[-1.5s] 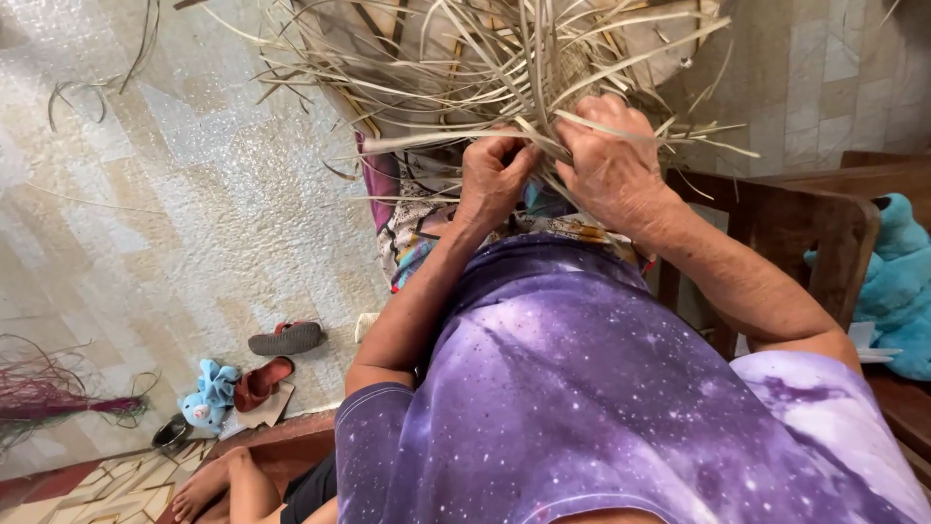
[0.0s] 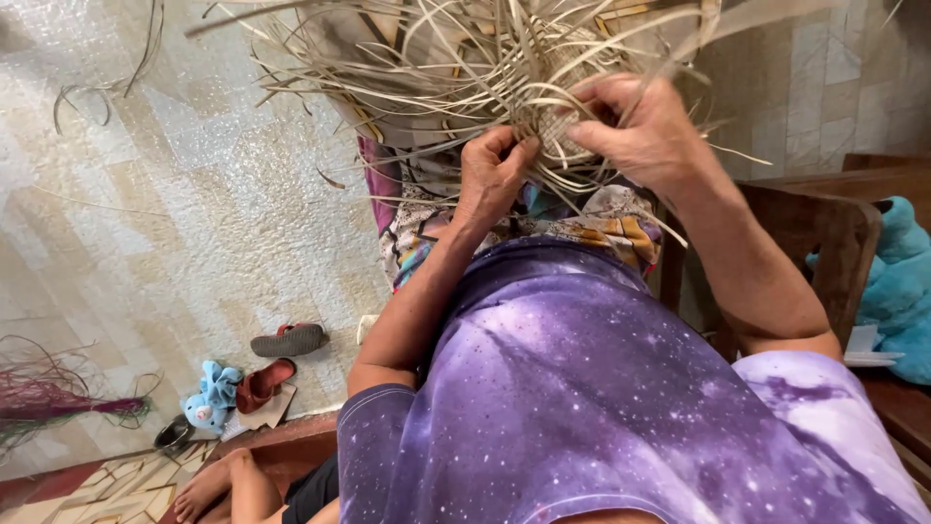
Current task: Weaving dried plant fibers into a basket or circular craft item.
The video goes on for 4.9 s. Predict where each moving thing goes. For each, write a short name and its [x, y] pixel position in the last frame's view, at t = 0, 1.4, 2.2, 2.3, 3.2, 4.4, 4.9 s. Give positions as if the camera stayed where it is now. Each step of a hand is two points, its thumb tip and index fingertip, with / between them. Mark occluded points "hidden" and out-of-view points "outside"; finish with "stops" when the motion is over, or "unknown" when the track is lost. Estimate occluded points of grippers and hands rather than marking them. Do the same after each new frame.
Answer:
partly woven straw basket: [553, 119] [567, 101] [565, 103] [564, 106] [552, 105] [543, 82] [557, 78]
left hand: [536, 140]/[532, 158] [533, 135]/[532, 139] [549, 137]/[517, 113] [563, 129]/[510, 84] [470, 151]/[460, 149] [524, 135]/[484, 119] [515, 131]/[493, 150]
right hand: [564, 134]/[557, 129] [648, 205]/[574, 224] [543, 185]/[550, 208] [545, 190]/[545, 216] [528, 178]/[528, 204] [532, 141]/[529, 137] [544, 190]/[533, 175]

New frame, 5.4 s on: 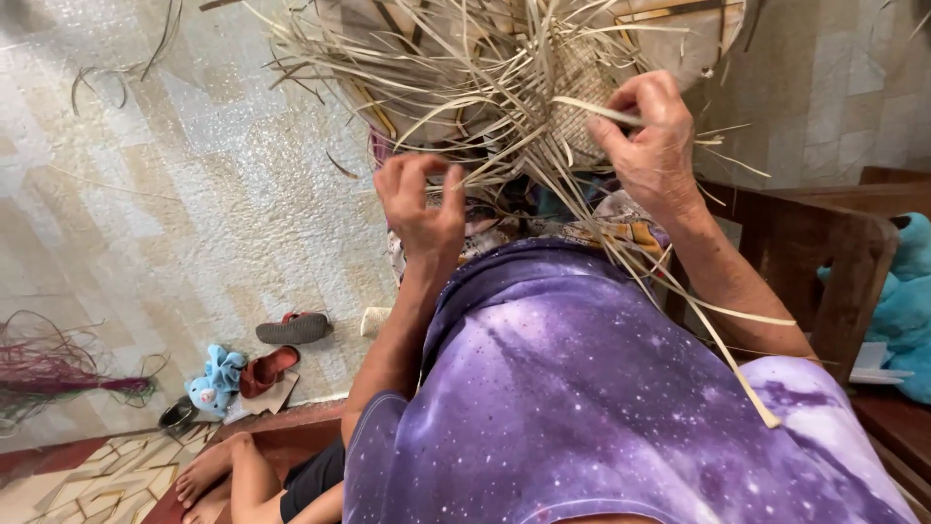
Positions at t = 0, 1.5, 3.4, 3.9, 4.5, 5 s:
left hand: [458, 172]/[453, 172] [494, 257]/[485, 259] unknown
right hand: [594, 115]/[614, 112] [582, 79]/[604, 52] [690, 68]/[681, 64] [690, 58]/[680, 58] [742, 32]/[738, 24] outside

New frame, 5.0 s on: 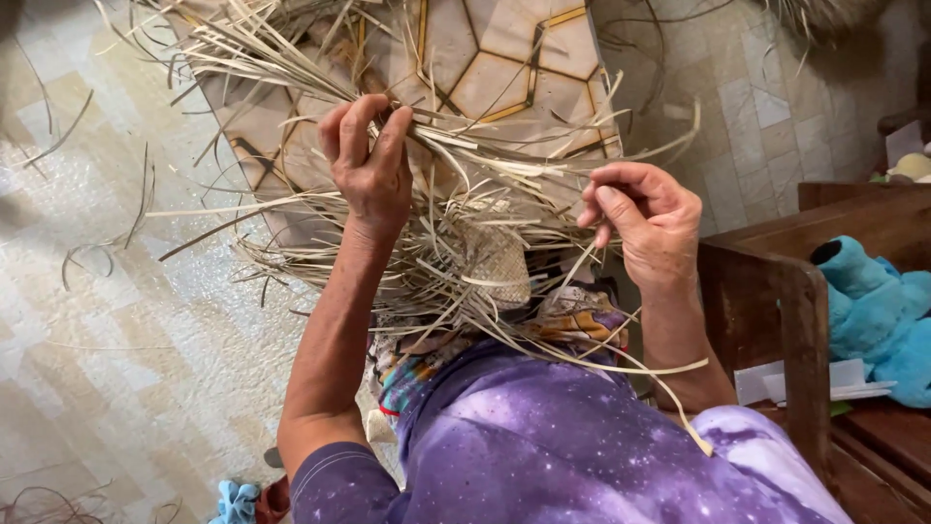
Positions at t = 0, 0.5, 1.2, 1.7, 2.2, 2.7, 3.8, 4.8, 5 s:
bundle of dried fiber strips: [375, 111] [385, 123] [389, 115] [309, 23] hidden hidden hidden hidden hidden
single dried fiber strip: hidden [530, 186] [502, 170] [650, 108] [440, 274] [481, 329] [477, 352] [461, 303] [462, 300]
left hand: [404, 114]/[403, 105] [409, 123]/[414, 114] [413, 110]/[412, 100] [366, 6]/outside [513, 349]/[509, 322] [436, 326]/[434, 329] [456, 364]/[452, 342] [458, 311]/[455, 310] [457, 310]/[453, 307]
right hand: [598, 189]/[596, 177] [557, 209]/[567, 187] [582, 195]/[583, 193] [823, 205]/[822, 207] [522, 328]/[514, 321] [506, 328]/[515, 334] [490, 346]/[498, 350] [505, 274]/[521, 264] [507, 272]/[526, 242]

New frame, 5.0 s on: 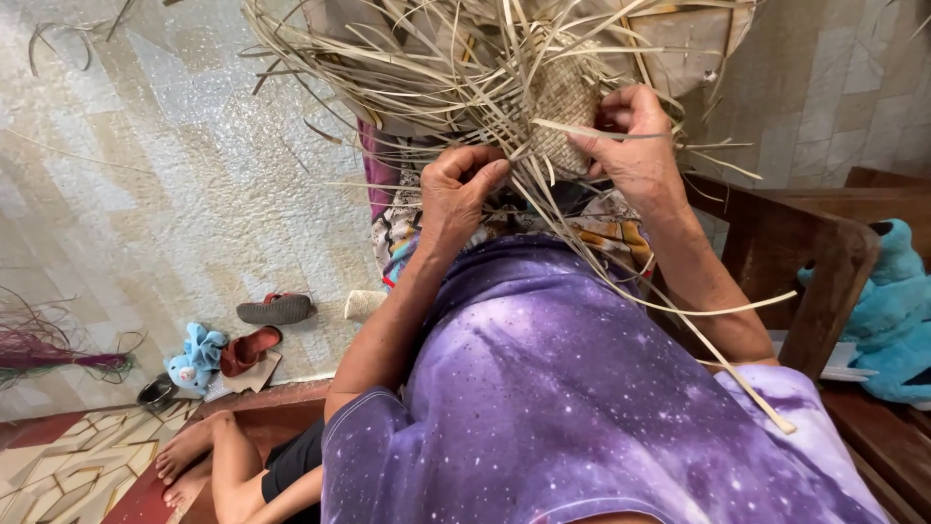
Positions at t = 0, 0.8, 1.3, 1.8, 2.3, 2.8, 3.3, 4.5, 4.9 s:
partly woven straw basket: [559, 116] [557, 119] [556, 120] [556, 121] [550, 107] [552, 99] [544, 86] [554, 104] [555, 101]
right hand: [571, 137]/[604, 106] [568, 133]/[607, 86] [566, 131]/[606, 90] [571, 130]/[604, 93] [530, 155]/[536, 144] [526, 160]/[517, 166] [519, 149]/[508, 145] [514, 188]/[521, 190] [535, 184]/[537, 180]

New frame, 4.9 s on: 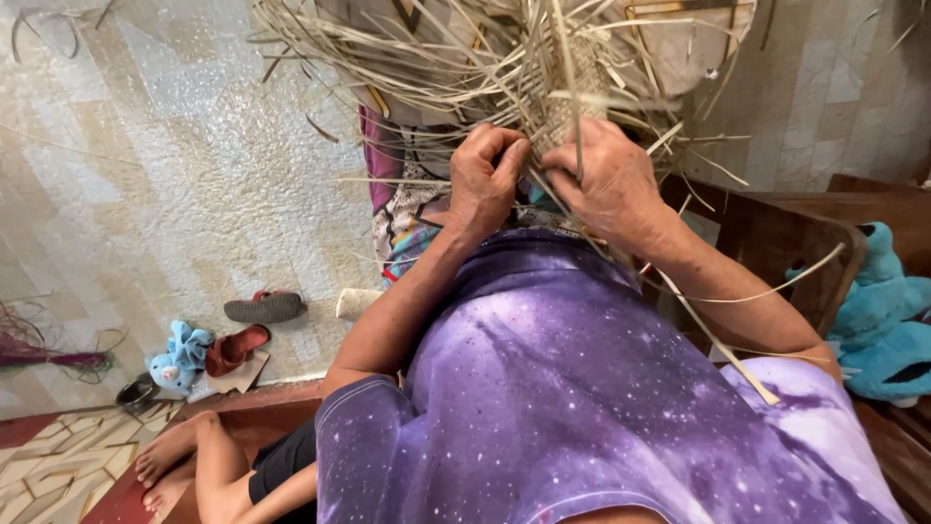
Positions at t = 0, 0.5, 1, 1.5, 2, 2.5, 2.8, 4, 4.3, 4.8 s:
left hand: [522, 137]/[526, 146] [526, 140]/[531, 149] [526, 144]/[519, 154] [523, 149]/[525, 149] [528, 137]/[528, 145] [534, 135]/[532, 144] [538, 136]/[535, 146] [530, 141]/[533, 129] [532, 134]/[529, 153] [539, 139]/[530, 156]
right hand: [545, 172]/[547, 169] [544, 168]/[546, 166] [545, 154]/[518, 142] [531, 134]/[527, 138] [543, 178]/[547, 166] [552, 163]/[559, 164] [558, 167]/[556, 164] [540, 127]/[527, 132] [539, 166]/[539, 158] [561, 158]/[578, 160]

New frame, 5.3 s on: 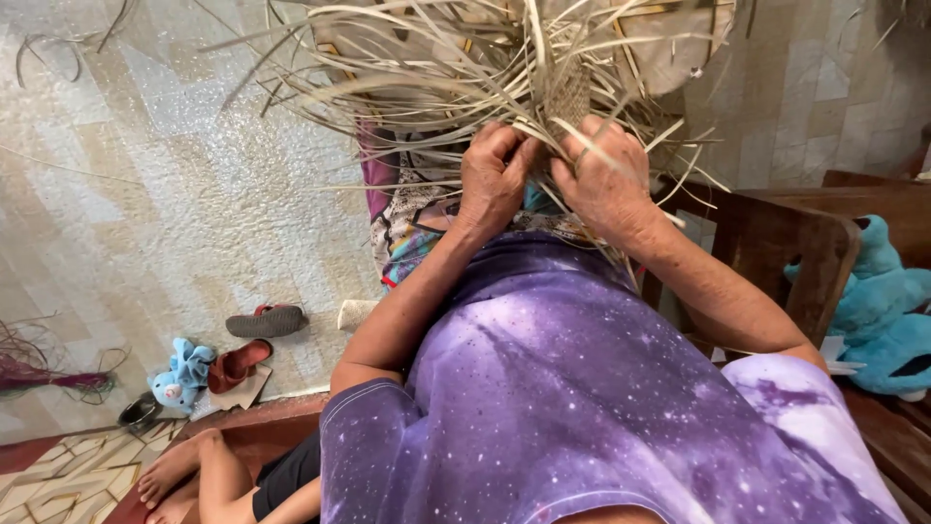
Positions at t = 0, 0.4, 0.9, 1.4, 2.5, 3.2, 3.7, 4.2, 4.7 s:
partly woven straw basket: [561, 93] [561, 91] [551, 81] [533, 90] [546, 90] [558, 102] [559, 108] [560, 115] [546, 107]
left hand: [538, 138]/[533, 149] [533, 138]/[530, 140] [526, 133]/[520, 147] [526, 137]/[527, 137] [533, 134]/[532, 143] [526, 130]/[524, 141] [528, 131]/[526, 131] [505, 107]/[505, 110] [359, 29]/[316, 29]
right hand: [554, 161]/[569, 160] [558, 170]/[547, 168] [534, 141]/[503, 125] [526, 114]/[544, 125] [551, 155]/[548, 149] [581, 157]/[582, 171] [575, 169]/[580, 163] [532, 199]/[558, 221] [525, 182]/[531, 204]

